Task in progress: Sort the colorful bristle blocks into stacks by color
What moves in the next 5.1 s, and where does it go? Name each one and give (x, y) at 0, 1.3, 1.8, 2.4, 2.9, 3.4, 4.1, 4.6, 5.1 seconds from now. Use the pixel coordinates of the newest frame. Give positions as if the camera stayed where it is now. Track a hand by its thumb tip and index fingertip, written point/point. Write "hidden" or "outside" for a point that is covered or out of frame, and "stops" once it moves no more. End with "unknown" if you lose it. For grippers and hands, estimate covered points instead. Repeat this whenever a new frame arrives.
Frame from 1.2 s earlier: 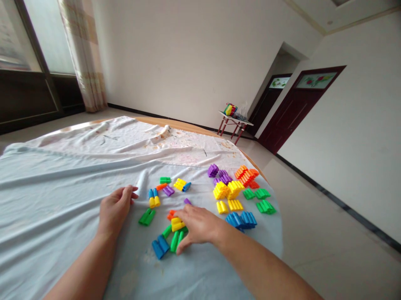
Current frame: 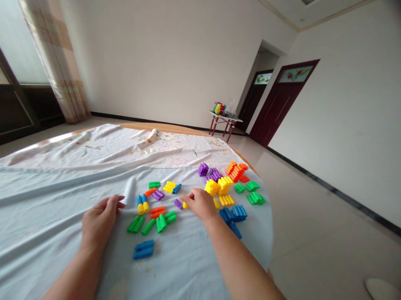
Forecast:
yellow block: (185, 204) (185, 201) (230, 187) (244, 187) (233, 193) (225, 197) (229, 200) stops
right hand: (182, 196)/(188, 201) (182, 206)/(183, 199) (232, 194)/(231, 186) (248, 193)/(246, 186) (234, 197)/(232, 193) (230, 201)/(226, 196) (174, 194)/(170, 189) (166, 191)/(163, 190) (171, 196)/(159, 193)

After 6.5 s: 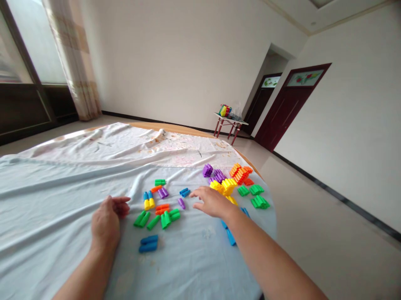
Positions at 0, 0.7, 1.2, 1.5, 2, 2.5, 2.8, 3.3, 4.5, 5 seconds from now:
yellow block: (149, 203) (160, 208) (150, 213) (165, 208) (190, 207) (189, 205) (192, 200) (189, 207) (238, 195) (235, 200)
blue block: (148, 195) (148, 195) (144, 204) (145, 203) (164, 208) stops
left hand: (112, 198)/(128, 200) (117, 195)/(132, 199) (145, 199)/(144, 198) (142, 198)/(143, 199) (133, 197)/(138, 200) (121, 198)/(126, 199) stops
right hand: (194, 206)/(189, 198) (162, 210)/(154, 211) (156, 218)/(147, 215) (169, 215)/(163, 211) (195, 204)/(187, 199) (193, 208)/(188, 203) (188, 206)/(191, 198) (194, 211)/(182, 202) (238, 198)/(238, 196) (236, 199)/(235, 198)

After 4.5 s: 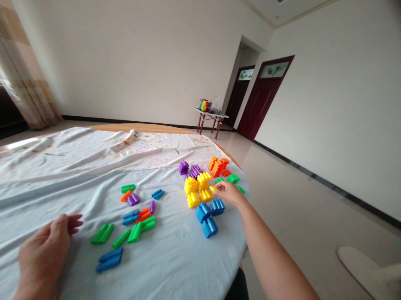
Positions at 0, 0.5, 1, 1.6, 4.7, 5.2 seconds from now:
orange double block: (144, 215) (144, 215) (144, 215) (144, 215) (231, 165) (226, 169)
right hand: (214, 192)/(214, 189) (212, 193)/(212, 192) (215, 191)/(212, 191) (218, 188)/(215, 186) (230, 170)/(230, 167) (227, 171)/(226, 168)

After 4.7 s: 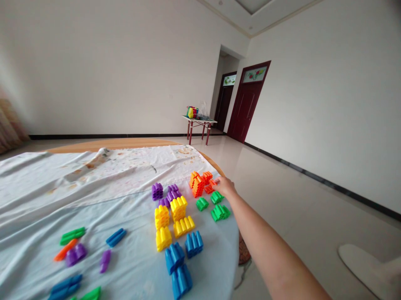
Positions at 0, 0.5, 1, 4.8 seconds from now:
orange double block: (214, 182) (209, 187) (209, 191) (209, 191)
orange single block: (66, 249) (66, 249) (66, 249) (203, 184)
right hand: (214, 187)/(214, 184) (211, 188)/(211, 184) (168, 206)/(166, 202) (202, 186)/(200, 185)

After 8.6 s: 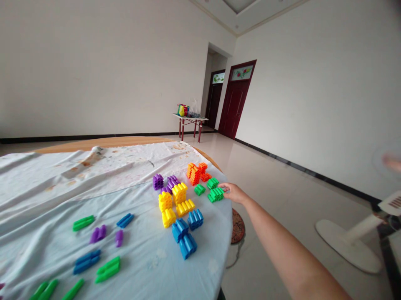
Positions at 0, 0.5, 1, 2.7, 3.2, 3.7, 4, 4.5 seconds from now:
green block: (108, 269) (108, 269) (108, 269) (214, 186) (217, 191) (214, 194) stops
green block: (44, 291) (44, 291) (44, 291) (44, 291) (44, 291) (44, 291) (44, 291) outside
right hand: (224, 196)/(217, 188) (222, 185)/(216, 179) (122, 263)/(106, 261) (212, 191)/(211, 185) (216, 193)/(216, 190) (175, 210)/(171, 206) (98, 281)/(90, 277) outside

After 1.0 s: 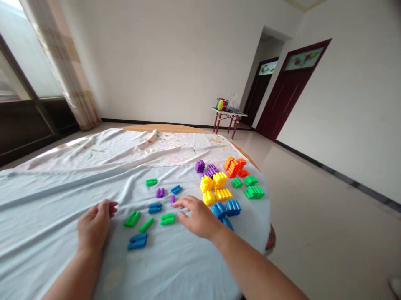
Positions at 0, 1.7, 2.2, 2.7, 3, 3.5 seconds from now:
green block: (167, 219) (255, 181) (256, 186) stops
right hand: (181, 214)/(172, 208) (252, 184)/(251, 179) (255, 189)/(255, 185) (221, 189)/(218, 186) (167, 219)/(163, 214) (128, 229)/(130, 219)

